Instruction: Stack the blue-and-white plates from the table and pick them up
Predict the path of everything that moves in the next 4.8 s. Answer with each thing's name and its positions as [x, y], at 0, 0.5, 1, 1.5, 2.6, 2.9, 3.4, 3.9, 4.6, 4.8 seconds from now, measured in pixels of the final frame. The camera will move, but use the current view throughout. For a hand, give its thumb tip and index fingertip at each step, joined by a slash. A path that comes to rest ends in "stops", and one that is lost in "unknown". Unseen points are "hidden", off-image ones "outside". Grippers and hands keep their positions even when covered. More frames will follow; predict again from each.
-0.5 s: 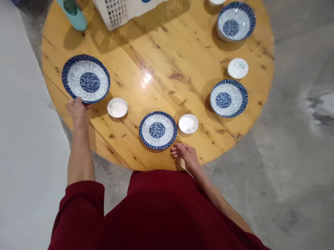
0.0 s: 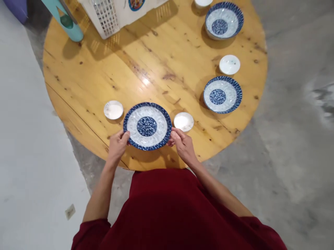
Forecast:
blue-and-white plate: [147, 126] [154, 131] [153, 129] [151, 127] [269, 168] [276, 153] [249, 98] [226, 92] [219, 92] [217, 92]
left hand: [130, 132]/[129, 139] [137, 133]/[136, 141] [138, 130]/[132, 139] [139, 125]/[135, 129] [247, 163]/[241, 166] [252, 148]/[248, 153] [227, 105]/[226, 112] [213, 100]/[205, 106] [210, 99]/[200, 107] [210, 97]/[197, 105]
right hand: [171, 132]/[167, 132] [169, 136]/[173, 143] [168, 133]/[171, 140] [164, 134]/[164, 136] [295, 180]/[288, 182] [303, 163]/[292, 165] [271, 99]/[270, 104] [244, 88]/[246, 89] [234, 88]/[230, 78] [232, 88]/[228, 83]

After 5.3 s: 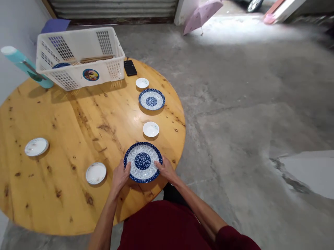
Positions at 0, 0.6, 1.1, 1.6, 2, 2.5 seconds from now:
blue-and-white plate: [143, 162] [221, 168] [232, 147] [201, 107] [178, 95] [156, 98]
left hand: [129, 162]/[129, 164] [204, 164]/[201, 165] [216, 146]/[213, 149] [189, 112]/[187, 115] [169, 103]/[169, 106] [153, 108]/[155, 110]
right hand: [155, 161]/[155, 159] [240, 171]/[236, 170] [247, 146]/[243, 147] [211, 102]/[209, 104] [185, 86]/[185, 91] [159, 88]/[160, 89]

